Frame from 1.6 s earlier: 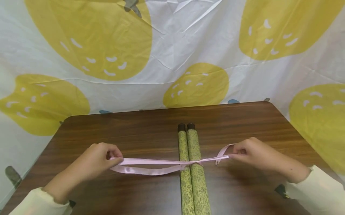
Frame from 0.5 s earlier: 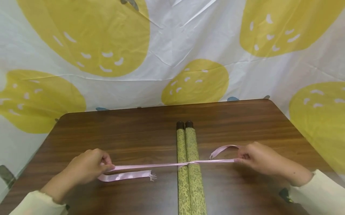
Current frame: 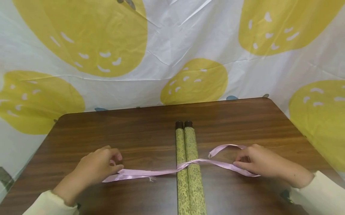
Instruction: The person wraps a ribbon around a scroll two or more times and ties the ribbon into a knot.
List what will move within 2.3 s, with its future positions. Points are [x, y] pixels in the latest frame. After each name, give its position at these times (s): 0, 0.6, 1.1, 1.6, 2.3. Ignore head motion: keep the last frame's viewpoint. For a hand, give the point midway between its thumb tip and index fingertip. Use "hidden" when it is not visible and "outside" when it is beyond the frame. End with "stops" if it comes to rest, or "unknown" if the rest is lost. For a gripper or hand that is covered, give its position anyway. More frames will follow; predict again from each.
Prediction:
left hand: [125, 161] [166, 164] [169, 170] [175, 159] [183, 158]
right hand: [227, 162] [224, 148] [219, 146] [216, 138] [185, 131]

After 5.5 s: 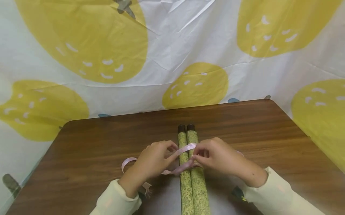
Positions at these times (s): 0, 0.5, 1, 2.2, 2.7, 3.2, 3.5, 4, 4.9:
left hand: [177, 148] [179, 148] [176, 149] [173, 198] [201, 213] unknown

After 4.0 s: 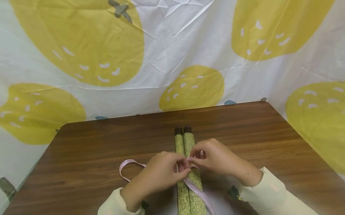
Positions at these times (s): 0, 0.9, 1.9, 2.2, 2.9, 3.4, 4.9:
left hand: [186, 167] [183, 160] [181, 157] [179, 157] [177, 157] [175, 158] [174, 158]
right hand: [186, 157] [183, 160] [202, 181] [213, 180] [231, 172] [238, 171] [254, 167]

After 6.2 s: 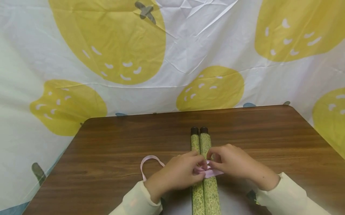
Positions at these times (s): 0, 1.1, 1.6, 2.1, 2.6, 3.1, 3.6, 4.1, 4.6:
pink satin ribbon: [206, 170] [207, 166] [204, 166] [203, 165] [204, 164] [204, 165] [204, 165] stops
left hand: [200, 167] [201, 162] [199, 159] unknown
right hand: [203, 158] [203, 160] [201, 162] [201, 166] [201, 157] [202, 162] [200, 161] unknown

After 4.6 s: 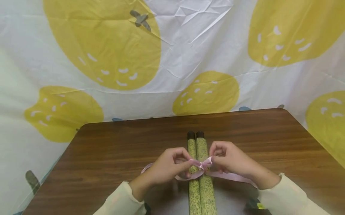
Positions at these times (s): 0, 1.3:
left hand: [190, 160] [178, 166]
right hand: [206, 156] [216, 158]

